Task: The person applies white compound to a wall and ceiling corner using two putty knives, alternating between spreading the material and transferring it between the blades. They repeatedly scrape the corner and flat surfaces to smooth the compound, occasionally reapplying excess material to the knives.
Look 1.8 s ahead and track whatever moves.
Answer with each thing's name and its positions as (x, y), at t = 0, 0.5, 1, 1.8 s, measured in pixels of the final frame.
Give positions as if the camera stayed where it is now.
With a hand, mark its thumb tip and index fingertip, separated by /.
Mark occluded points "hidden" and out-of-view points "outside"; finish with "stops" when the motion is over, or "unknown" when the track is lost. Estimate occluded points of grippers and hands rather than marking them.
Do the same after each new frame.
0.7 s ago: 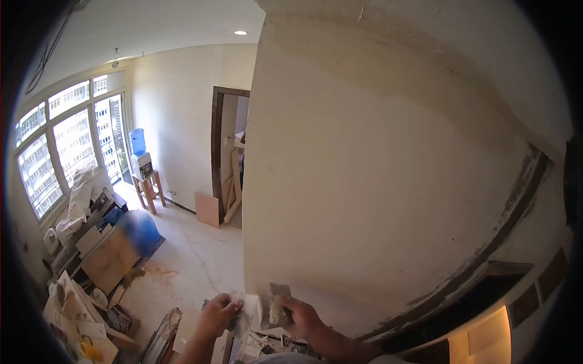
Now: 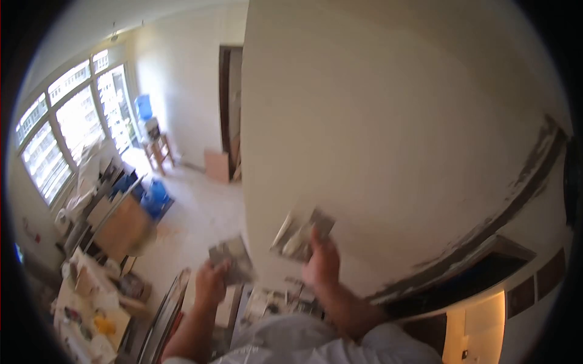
metal putty knife: (231, 260) (282, 252) (289, 90) outside
wide metal putty knife: (303, 235) (321, 231) (378, 235) (396, 225)
left hand: (229, 269)/(226, 263) (271, 264)/(266, 261) (256, 109)/(271, 94) outside
right hand: (313, 230)/(310, 228) (325, 238)/(318, 229) (386, 236)/(385, 226) (405, 231)/(402, 224)

